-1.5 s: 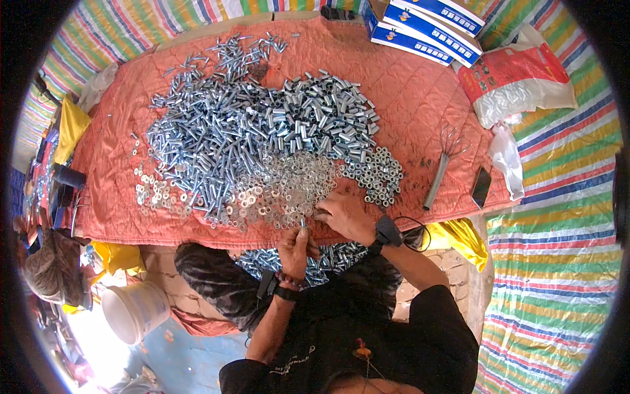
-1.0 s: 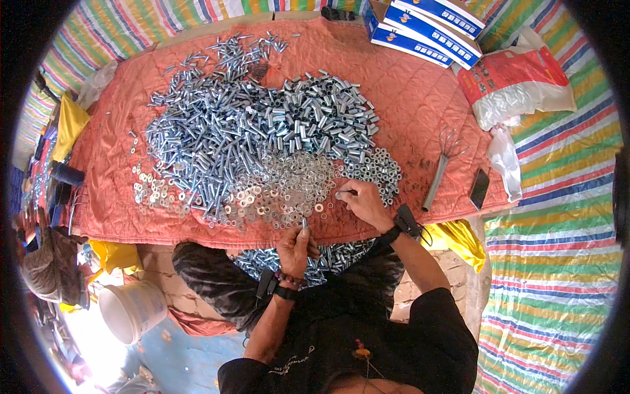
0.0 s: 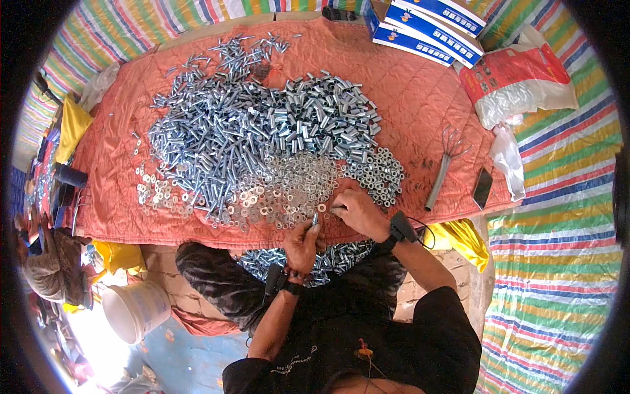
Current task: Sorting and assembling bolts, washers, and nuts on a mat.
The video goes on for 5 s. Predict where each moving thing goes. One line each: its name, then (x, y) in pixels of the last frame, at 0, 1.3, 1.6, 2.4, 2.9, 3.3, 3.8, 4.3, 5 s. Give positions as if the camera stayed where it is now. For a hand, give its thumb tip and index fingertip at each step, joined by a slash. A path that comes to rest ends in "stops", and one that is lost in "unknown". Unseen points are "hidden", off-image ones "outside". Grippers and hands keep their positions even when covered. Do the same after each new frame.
small steel washer: (334, 208) (323, 219) (320, 220) (320, 219) hidden hidden hidden hidden hidden
right hand: (334, 209)/(337, 204) (325, 217)/(323, 216) (342, 193)/(342, 193) (347, 171)/(353, 172) (327, 213)/(330, 209) (323, 221)/(325, 215) (321, 226)/(318, 217) (323, 220)/(335, 218) (324, 223)/(320, 212)

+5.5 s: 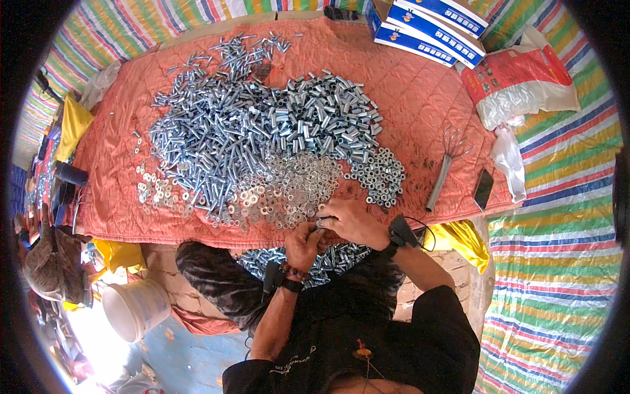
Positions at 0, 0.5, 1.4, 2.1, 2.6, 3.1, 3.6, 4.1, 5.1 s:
steel hex nut: (319, 224) (321, 224) (322, 224) (325, 223) (334, 202) (347, 209) stops
steel hex nut: (346, 175) (346, 175) (346, 175) (346, 175) (346, 175) (346, 175) (325, 219) (325, 224) hidden
left hand: (319, 229)/(319, 228) (318, 230)/(319, 229) (319, 230)/(321, 229) (320, 229)/(321, 229) (322, 229)/(322, 230) (320, 229)/(322, 229) (320, 228)/(321, 229) (320, 229)/(322, 231) (331, 247)/(331, 239)
right hand: (324, 224)/(321, 216) (325, 225)/(317, 216) (325, 226)/(324, 215) (331, 225)/(325, 216) (340, 210)/(336, 201) (347, 182)/(352, 177) (328, 221)/(329, 214) (326, 223)/(328, 215) (353, 181)/(355, 178)

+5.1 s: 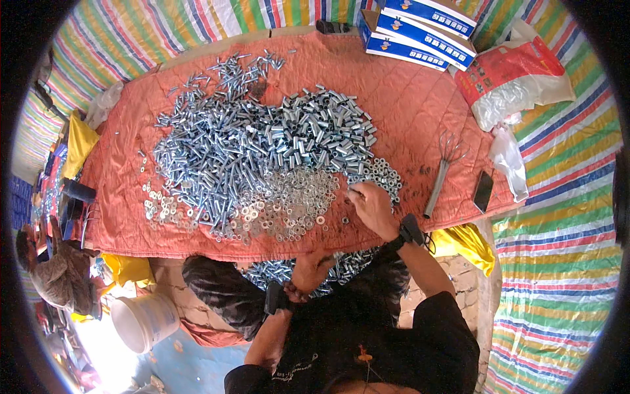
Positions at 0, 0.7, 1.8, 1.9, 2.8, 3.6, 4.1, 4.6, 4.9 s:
steel bolt: hidden hidden (233, 170) (242, 174) (306, 221) (325, 259) (316, 251) stops
steel sleeve: hidden hidden (332, 202) (331, 202) (323, 225) (318, 245) (315, 255) stops
left hand: (332, 257)/(332, 250) (253, 184)/(259, 178) (237, 167)/(240, 167) (246, 170)/(251, 171) (302, 226)/(312, 215) (328, 264)/(329, 254) (316, 257)/(318, 254) stops
right hand: (351, 193)/(353, 189) (342, 171)/(348, 168) (336, 206)/(329, 196) (335, 207)/(328, 198) (331, 230)/(328, 218) (331, 260)/(327, 248) (324, 225)/(326, 220) (324, 221)/(325, 214) (331, 216)/(335, 216)

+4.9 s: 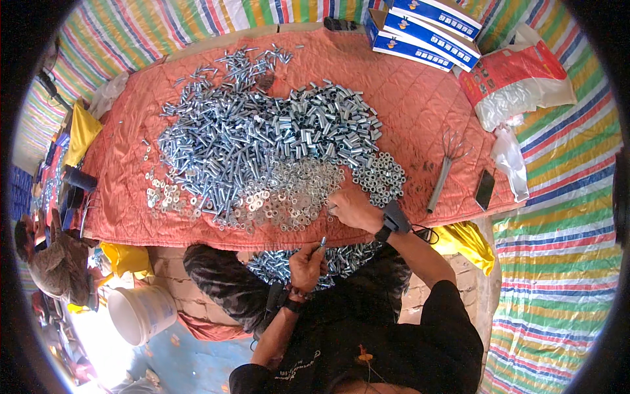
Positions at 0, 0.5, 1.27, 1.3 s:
left hand: (321, 248)/(324, 246) (317, 242)/(319, 239) (320, 239)/(320, 234) (320, 238)/(320, 234)
right hand: (333, 209)/(337, 209) (330, 215)/(340, 209) (323, 226)/(328, 231) (324, 225)/(328, 231)

